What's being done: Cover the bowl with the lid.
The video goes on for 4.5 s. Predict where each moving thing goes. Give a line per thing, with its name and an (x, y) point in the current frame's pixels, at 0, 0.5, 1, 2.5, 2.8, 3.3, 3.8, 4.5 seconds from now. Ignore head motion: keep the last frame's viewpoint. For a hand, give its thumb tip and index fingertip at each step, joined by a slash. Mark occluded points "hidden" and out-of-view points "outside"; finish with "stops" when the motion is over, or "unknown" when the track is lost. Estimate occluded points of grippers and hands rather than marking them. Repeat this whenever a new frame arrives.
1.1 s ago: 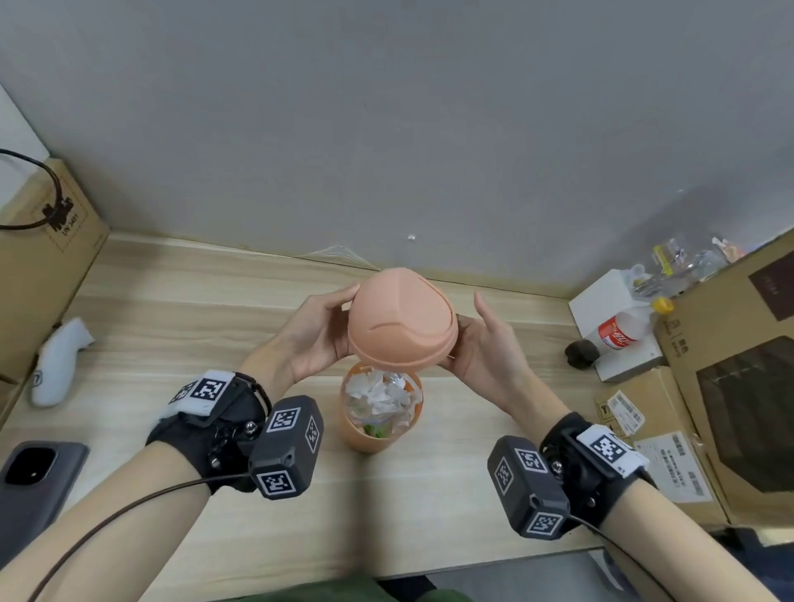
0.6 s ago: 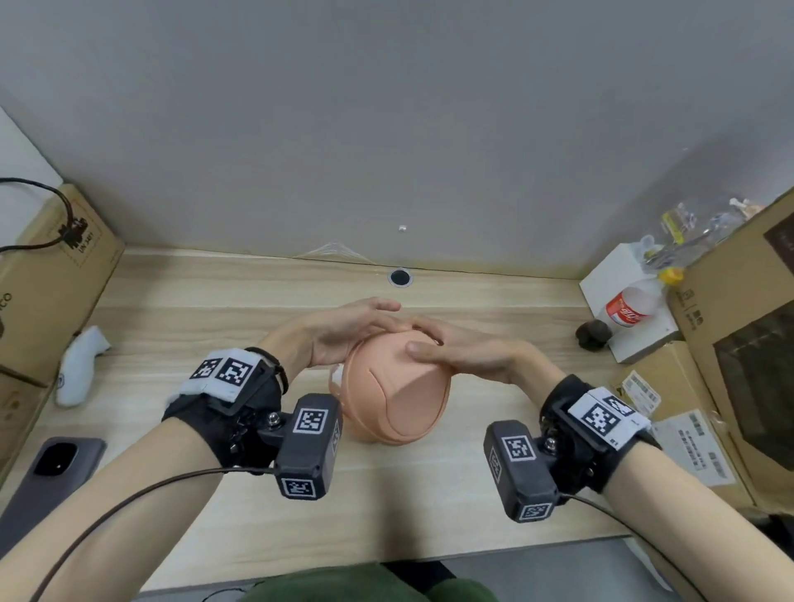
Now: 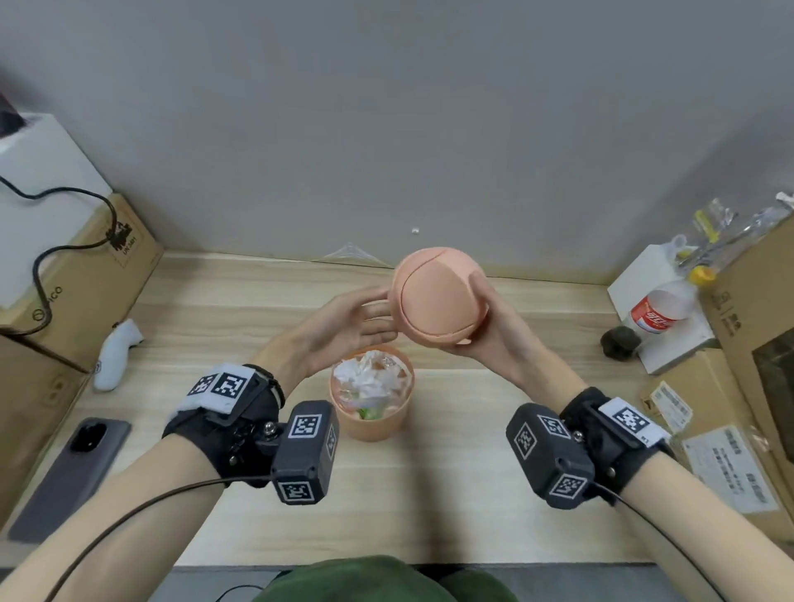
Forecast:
peach domed lid: (438, 295) (414, 319) (388, 358) (376, 372) (376, 374) (400, 370) (433, 321) (423, 270)
peach bowl holding crumpled paper: (371, 395) (371, 395) (371, 395) (371, 395) (371, 395) (400, 407) (429, 354) (419, 302)
left hand: (393, 292)/(409, 298) (389, 312)/(397, 314) (327, 355)/(332, 358) (340, 372)/(349, 354) (339, 374)/(350, 354) (394, 415)/(393, 328) (431, 362)/(425, 288) (430, 300)/(414, 244)
right hand: (464, 276)/(445, 283) (431, 297)/(429, 296) (388, 321)/(393, 327) (369, 348)/(388, 333) (368, 349)/(386, 333) (399, 365)/(410, 334) (436, 312)/(438, 291) (429, 259)/(431, 243)

